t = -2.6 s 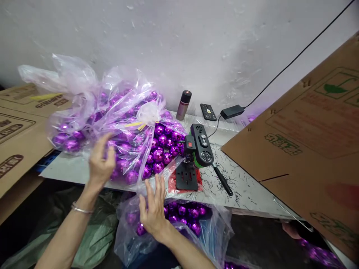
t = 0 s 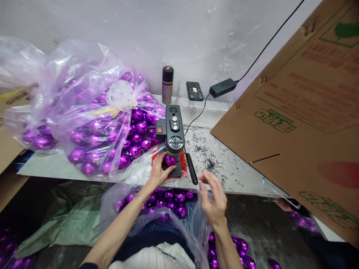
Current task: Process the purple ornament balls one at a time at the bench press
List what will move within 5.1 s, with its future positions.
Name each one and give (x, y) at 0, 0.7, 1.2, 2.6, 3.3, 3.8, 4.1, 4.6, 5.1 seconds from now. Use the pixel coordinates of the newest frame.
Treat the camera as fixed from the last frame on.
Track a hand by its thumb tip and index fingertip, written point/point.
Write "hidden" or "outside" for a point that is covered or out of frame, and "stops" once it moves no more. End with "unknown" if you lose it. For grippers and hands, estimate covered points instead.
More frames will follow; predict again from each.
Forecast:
purple ornament ball: (171, 159) (171, 160) (172, 161) (160, 203) hidden hidden hidden hidden hidden
purple ornament ball: hidden hidden hidden hidden (128, 157) (135, 151) (123, 152) (139, 163) (146, 160)
left hand: (174, 165)/(168, 153) (175, 165)/(170, 154) (175, 165)/(170, 154) (163, 214)/(159, 192) (141, 260)/(159, 257) (141, 154)/(141, 144) (137, 149)/(131, 141) (138, 154)/(147, 156) (147, 155)/(152, 155)
right hand: (201, 185)/(201, 173) (186, 173)/(179, 176) (186, 179)/(179, 180) (189, 164)/(182, 175) (187, 167)/(180, 179) stops

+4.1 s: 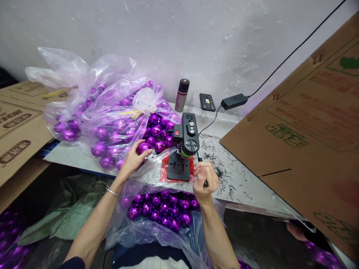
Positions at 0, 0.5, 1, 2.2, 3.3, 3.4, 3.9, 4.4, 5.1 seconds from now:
black bench press lever: (203, 171) (202, 171) (203, 170) (198, 173) (194, 175) (195, 173) (206, 170) (202, 171) (207, 166)
purple ornament ball: (142, 149) (157, 160) (163, 158) (181, 161) (180, 164) (180, 162) (174, 175) hidden hidden
purple ornament ball: (159, 146) (159, 146) (159, 146) (159, 146) (159, 146) (159, 146) (159, 146) (160, 144) (167, 158)
left hand: (152, 149)/(145, 141) (151, 154)/(160, 156) (160, 155)/(163, 157) (183, 168)/(179, 157) (184, 167)/(179, 156) (184, 168)/(180, 156) (180, 181)/(170, 162) (165, 143)/(161, 140) (166, 155)/(166, 150)
right hand: (201, 169)/(194, 179) (203, 169)/(195, 179) (202, 167)/(195, 178) (199, 177)/(190, 181) (195, 179)/(188, 181) (194, 180)/(188, 183) (206, 163)/(198, 175) (202, 168)/(194, 178) (206, 160)/(198, 173)

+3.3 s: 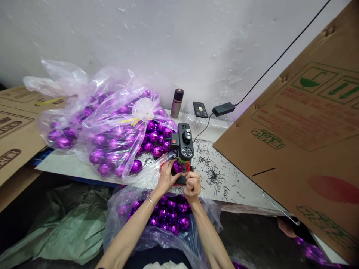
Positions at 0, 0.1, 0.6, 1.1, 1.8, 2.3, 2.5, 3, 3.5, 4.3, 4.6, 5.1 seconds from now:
black bench press lever: (192, 178) (193, 175) (203, 171) (200, 172) (204, 168) (203, 171) (202, 171) (203, 171) (203, 172) (197, 175) stops
purple ornament ball: (178, 167) (179, 166) (173, 177) hidden hidden hidden hidden hidden hidden hidden hidden hidden
purple ornament ball: (157, 152) (157, 152) (157, 152) (158, 150) (166, 163) (174, 164) (176, 165) (178, 166) stops
left hand: (181, 171)/(177, 160) (182, 171)/(177, 160) (178, 185)/(168, 166) (163, 148)/(158, 146) (165, 159)/(164, 155) (178, 169)/(171, 157) (178, 169)/(173, 158) (179, 171)/(175, 159) (180, 174)/(177, 160) stops
right hand: (193, 181)/(187, 184) (192, 182)/(186, 185) (203, 165)/(196, 177) (200, 170)/(193, 180) (203, 162)/(197, 175) (201, 167)/(195, 177) (201, 168)/(195, 178) (201, 168)/(194, 178) (200, 168)/(194, 179) (197, 179)/(190, 184) (197, 179)/(190, 185) (196, 182)/(189, 185)

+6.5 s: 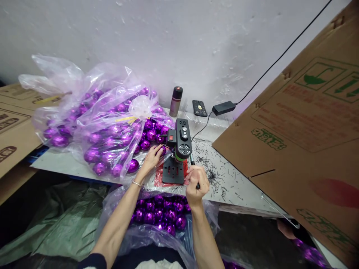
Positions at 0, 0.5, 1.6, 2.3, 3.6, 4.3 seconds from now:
purple ornament ball: (162, 149) hidden (174, 166) (175, 167) (162, 202) hidden
purple ornament ball: (132, 166) (132, 166) (132, 166) (132, 166) (132, 164) (154, 160)
right hand: (194, 172)/(187, 183) (195, 171)/(188, 181) (196, 169)/(188, 179) (191, 182)/(184, 185) (194, 173)/(186, 182) (194, 172)/(187, 183)

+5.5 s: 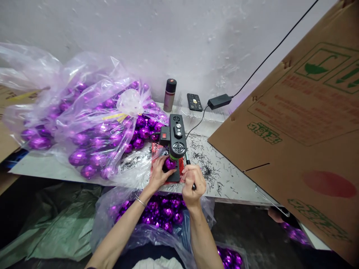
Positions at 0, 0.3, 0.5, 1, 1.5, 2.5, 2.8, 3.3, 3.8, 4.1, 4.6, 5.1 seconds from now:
purple ornament ball: hidden hidden hidden hidden hidden (147, 150) (160, 162) (169, 165) (168, 167) (170, 164) stops
left hand: (174, 168)/(169, 156) (174, 170)/(169, 158) (174, 170)/(169, 158) (174, 170)/(169, 158) (173, 173)/(168, 160) (150, 150)/(146, 146) (164, 165)/(159, 156) (172, 171)/(166, 160) (172, 172)/(168, 160) (174, 168)/(171, 158) stops
right hand: (190, 172)/(182, 182) (188, 177)/(180, 183) (187, 180)/(179, 185) (186, 181)/(179, 185) (192, 168)/(185, 178) (191, 167)/(184, 180) (192, 162)/(187, 177) (191, 167)/(184, 179) (191, 169)/(184, 179) (191, 169)/(184, 180) (187, 178)/(180, 183) (187, 180)/(179, 184)

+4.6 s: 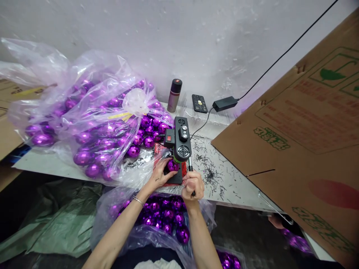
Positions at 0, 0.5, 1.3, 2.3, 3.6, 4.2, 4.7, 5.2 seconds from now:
black bench press lever: (191, 177) (190, 177) (195, 178) (193, 178) (198, 175) (191, 178) (190, 178) (199, 173)
purple ornament ball: (133, 152) (133, 152) (133, 152) (141, 154) (174, 165) stops
left hand: (176, 171)/(172, 159) (176, 171)/(172, 160) (176, 170)/(172, 158) (147, 154)/(140, 145) (176, 171)/(171, 158) stops
right hand: (192, 181)/(184, 187) (191, 184)/(183, 187) (194, 177)/(186, 185) (193, 178)/(184, 186) (197, 172)/(189, 184) (191, 183)/(182, 187) (191, 185)/(183, 187) (198, 172)/(188, 182)

